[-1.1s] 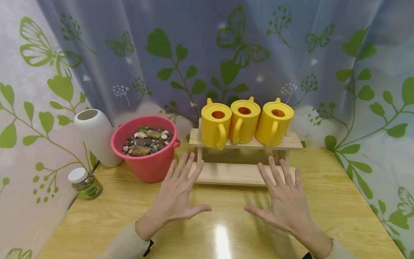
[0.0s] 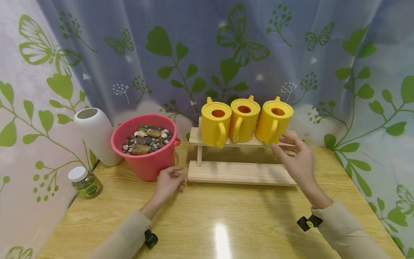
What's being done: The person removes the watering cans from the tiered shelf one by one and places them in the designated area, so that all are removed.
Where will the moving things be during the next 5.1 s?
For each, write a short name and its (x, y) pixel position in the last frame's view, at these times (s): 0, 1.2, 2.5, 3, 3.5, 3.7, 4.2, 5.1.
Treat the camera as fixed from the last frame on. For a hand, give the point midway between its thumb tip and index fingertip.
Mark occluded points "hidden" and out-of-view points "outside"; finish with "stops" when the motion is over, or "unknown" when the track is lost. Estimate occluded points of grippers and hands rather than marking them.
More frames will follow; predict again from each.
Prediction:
yellow watering can: (274, 122) (289, 124) (318, 151) (310, 157) stops
right hand: (273, 139) (292, 137) (321, 162) (313, 166) (320, 161) (326, 155) (281, 139) (233, 132)

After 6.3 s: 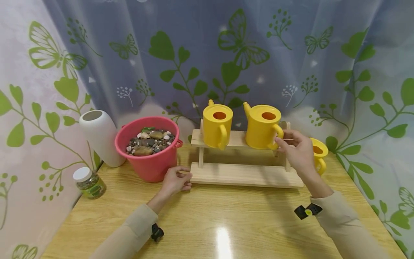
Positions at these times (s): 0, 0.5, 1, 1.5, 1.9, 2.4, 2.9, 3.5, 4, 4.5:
yellow watering can: (263, 127) (319, 126) (358, 137) (348, 156) (341, 160) (339, 158) stops
right hand: (272, 135) (329, 138) (365, 149) (351, 163) (344, 167) (342, 166) (327, 154) (253, 144) (221, 139) (220, 138)

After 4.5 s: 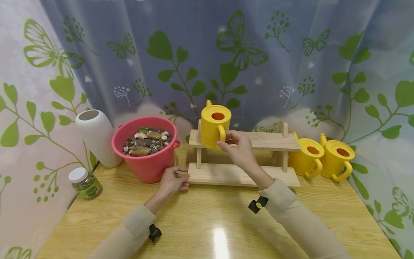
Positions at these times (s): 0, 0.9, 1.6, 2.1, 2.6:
yellow watering can: (215, 127) (282, 142) (342, 176) hidden hidden
right hand: (218, 139) (290, 159) (352, 190) unknown

